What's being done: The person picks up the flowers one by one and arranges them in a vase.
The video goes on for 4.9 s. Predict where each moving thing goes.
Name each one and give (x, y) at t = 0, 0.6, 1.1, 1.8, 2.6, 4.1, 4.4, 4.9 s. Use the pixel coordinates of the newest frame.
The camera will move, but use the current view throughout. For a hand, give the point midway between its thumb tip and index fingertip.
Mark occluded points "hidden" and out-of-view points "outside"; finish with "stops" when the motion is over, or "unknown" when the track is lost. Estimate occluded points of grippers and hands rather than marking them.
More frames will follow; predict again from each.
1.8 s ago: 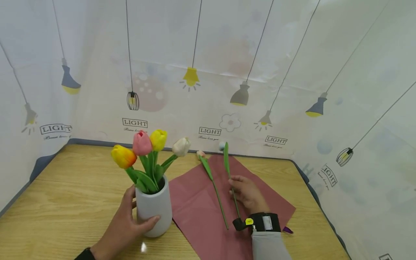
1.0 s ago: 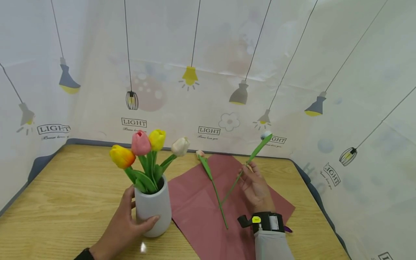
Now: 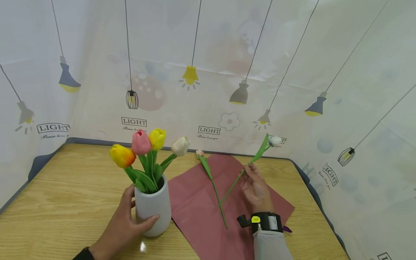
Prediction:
pale blue tulip: (251, 162) (253, 162) (248, 160) (238, 151) (224, 141) (176, 158) (173, 161) (175, 163)
right hand: (246, 165) (249, 163) (245, 161) (233, 152) (218, 141) (174, 158) (172, 161) (172, 165)

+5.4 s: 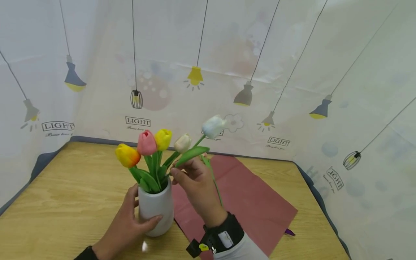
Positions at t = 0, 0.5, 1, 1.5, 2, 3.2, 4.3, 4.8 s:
pale blue tulip: (177, 164) (172, 168) (170, 171) (169, 173) (169, 176) stops
right hand: (175, 166) (170, 170) (168, 172) (168, 172) (169, 172) (178, 177) (213, 173) (213, 180)

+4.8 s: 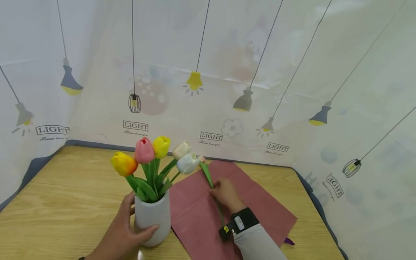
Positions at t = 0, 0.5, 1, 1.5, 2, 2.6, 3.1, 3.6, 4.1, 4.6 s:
cream white tulip: (213, 188) (213, 190) (213, 189) (216, 185) (227, 172) (235, 170) (234, 171) (233, 171) (236, 171) (233, 169)
right hand: (212, 185) (212, 187) (213, 188) (215, 183) (225, 172) (231, 170) stops

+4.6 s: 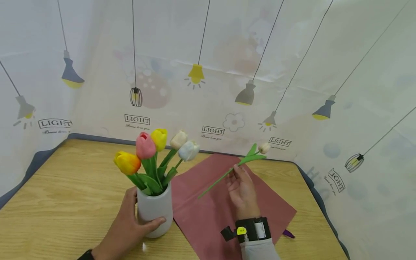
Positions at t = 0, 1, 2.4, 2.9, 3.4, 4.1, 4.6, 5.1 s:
cream white tulip: (235, 162) (226, 156) (230, 148) (223, 150) (212, 153) (196, 158) (182, 164) (175, 170)

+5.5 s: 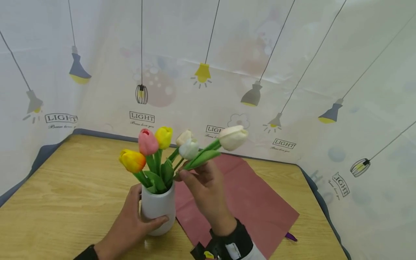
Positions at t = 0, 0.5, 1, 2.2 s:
cream white tulip: (185, 168) (178, 174) (174, 180) (174, 184)
right hand: (184, 164) (176, 173) (174, 180) (174, 188)

